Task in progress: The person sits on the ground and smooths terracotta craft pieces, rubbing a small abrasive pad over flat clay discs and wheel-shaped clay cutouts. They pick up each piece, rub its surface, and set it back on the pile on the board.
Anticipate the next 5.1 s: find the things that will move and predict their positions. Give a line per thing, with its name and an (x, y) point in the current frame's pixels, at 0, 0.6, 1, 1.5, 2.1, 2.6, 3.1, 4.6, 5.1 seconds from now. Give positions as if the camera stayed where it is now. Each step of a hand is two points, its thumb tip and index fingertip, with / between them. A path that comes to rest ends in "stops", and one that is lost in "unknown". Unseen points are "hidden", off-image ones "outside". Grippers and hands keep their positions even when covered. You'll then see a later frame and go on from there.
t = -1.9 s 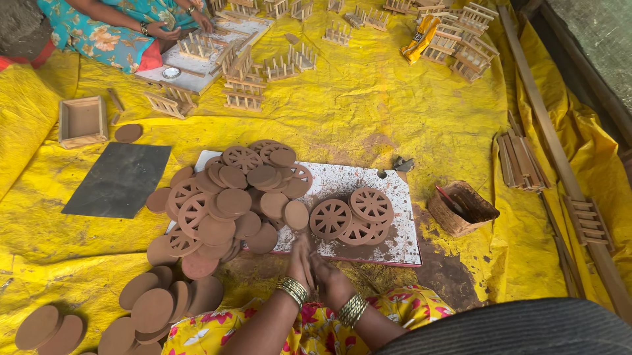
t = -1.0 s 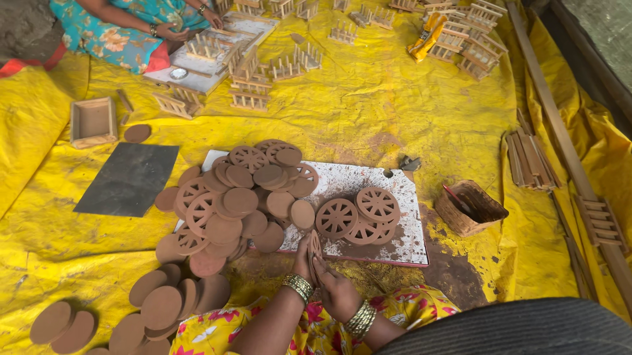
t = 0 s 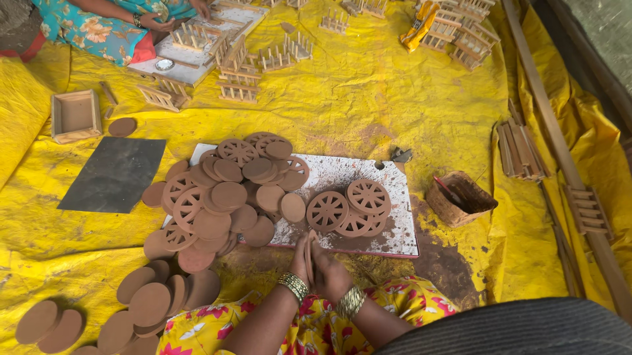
spoked clay wheel: (310, 258) (305, 254) (309, 252) (293, 243) (298, 244) (287, 239) (287, 237) (308, 250) (291, 234)
left hand: (300, 229)/(317, 235) (304, 233)/(304, 225) (304, 232)/(306, 221) (289, 224)/(290, 220) (294, 227)/(293, 223) (289, 220)/(289, 217) (288, 219)/(289, 213) (312, 230)/(313, 234) (295, 221)/(294, 219)
right hand: (313, 272)/(315, 241) (312, 264)/(307, 243) (314, 271)/(312, 244) (309, 280)/(297, 248) (315, 279)/(306, 249) (311, 283)/(300, 255) (312, 285)/(300, 260) (317, 277)/(312, 259) (311, 283)/(300, 258)

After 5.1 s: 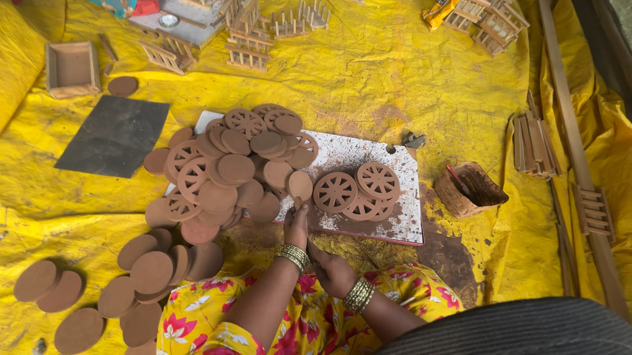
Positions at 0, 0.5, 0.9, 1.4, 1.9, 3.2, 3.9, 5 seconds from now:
spoked clay wheel: (299, 217) (305, 220) (318, 233) (302, 217) (323, 209) (316, 225) (319, 228) (308, 221)
small abrasive pad: hidden hidden hidden (321, 252) (351, 218) (323, 231) (327, 230) hidden
left hand: (304, 205)/(302, 202) (311, 209)/(310, 212) (325, 222)/(318, 221) (315, 211)/(280, 205) (314, 214)/(311, 205) (302, 213)/(314, 212) (308, 215)/(320, 216) (286, 208)/(303, 203)
right hand: (319, 269)/(309, 244) (315, 258)/(309, 241) (314, 265)/(312, 252) (312, 262)/(310, 231) (349, 219)/(348, 205) (328, 251)/(324, 225) (323, 241)/(329, 217) (340, 263)/(315, 253)

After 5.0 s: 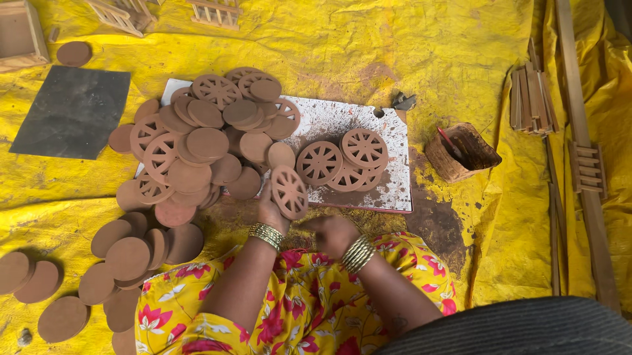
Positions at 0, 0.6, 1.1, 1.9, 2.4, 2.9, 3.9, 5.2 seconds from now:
spoked clay wheel: (289, 192) (312, 201) (312, 201) (312, 201) (317, 221) (311, 196) (305, 201) (293, 193)
small abrasive pad: hidden (318, 198) (322, 190) (310, 191) (321, 184) (302, 198) (313, 202) (302, 218)
left hand: (265, 180)/(284, 173) (304, 194)/(315, 185) (320, 220)/(326, 208) (303, 203)/(306, 191) (317, 202)/(320, 194) (300, 198)/(306, 189) (303, 194)/(299, 185) (282, 187)/(288, 183)
right hand: (323, 235)/(297, 227) (320, 213)/(320, 187) (319, 219)/(321, 177) (319, 206)/(313, 186) (334, 197)/(330, 176) (307, 219)/(302, 198) (315, 217)/(315, 191) (312, 232)/(303, 211)

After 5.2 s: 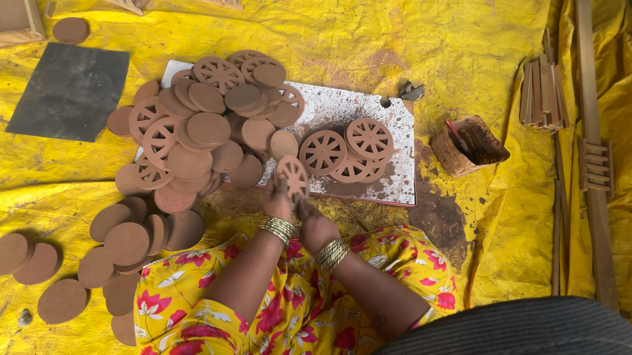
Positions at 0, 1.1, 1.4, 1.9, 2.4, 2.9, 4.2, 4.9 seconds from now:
spoked clay wheel: (292, 181) (300, 181) (307, 181) (312, 198) (291, 175) (312, 189) (301, 174) (321, 175)
small abrasive pad: (301, 207) (314, 190) (299, 200) (315, 184) (292, 204) (313, 193) (319, 186) hidden
left hand: (281, 175)/(288, 170) (285, 170)/(302, 168) (287, 172)/(308, 171) (309, 183)/(326, 192) (275, 171)/(295, 168) (294, 182)/(317, 187) (281, 164)/(295, 163) (283, 156)/(293, 153)
right hand: (311, 221)/(302, 200) (318, 208)/(317, 188) (310, 215)/(298, 196) (322, 201)/(313, 173) (300, 226)/(289, 204) (323, 200)/(312, 184) (314, 189)/(310, 176) (335, 193)/(328, 175)

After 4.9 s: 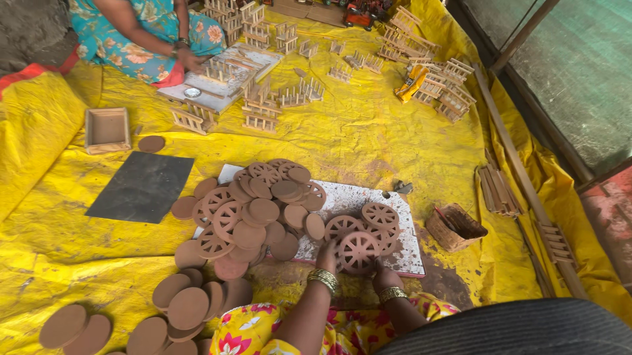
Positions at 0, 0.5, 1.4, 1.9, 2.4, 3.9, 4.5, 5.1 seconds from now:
spoked clay wheel: (358, 252) (329, 260) stops
spoked clay wheel: (230, 221) (230, 221) (230, 221) (230, 221) (218, 219) (308, 268) (312, 263) (316, 267)
small abrasive pad: hidden hidden hidden hidden hidden hidden (353, 176) (324, 273)
left hand: (332, 235)/(335, 234) (356, 297)/(347, 278) (286, 224)/(284, 213) (217, 219)/(210, 220) (236, 213)/(222, 214) (296, 254)/(299, 248) (309, 257)/(309, 253) (295, 256)/(315, 252)
right hand: (376, 264)/(367, 250) (343, 310)/(345, 306) (327, 328)/(324, 320) (329, 322)/(322, 314) (326, 323)/(314, 314) (323, 302)/(318, 296) (362, 206)/(363, 183) (334, 295)/(325, 273)

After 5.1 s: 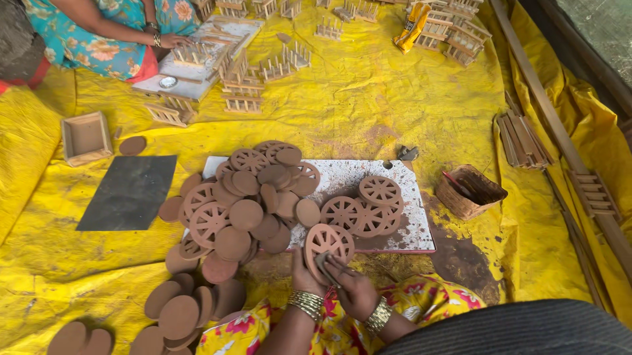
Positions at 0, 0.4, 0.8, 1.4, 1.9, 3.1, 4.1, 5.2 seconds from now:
spoked clay wheel: (324, 252) (326, 271) (332, 285) (315, 265) (315, 262) (300, 259) (325, 276) (308, 256)
small abrasive pad: (326, 265) (331, 272) (336, 262) (323, 276) (318, 278) (318, 284) (331, 259) (314, 275)
left hand: (296, 248)/(318, 240) (314, 245)/(332, 246) (313, 252)/(339, 256) (297, 241)/(320, 241) (295, 245)/(316, 241) (284, 242)/(298, 231) (313, 251)/(322, 243) (291, 242)/(309, 235)
right hand: (340, 287)/(326, 265) (335, 281)/(326, 266) (347, 265)/(335, 255) (335, 292)/(319, 270) (329, 300)/(315, 275) (329, 298)/(312, 274) (328, 275)/(324, 252) (330, 298)/(315, 283)

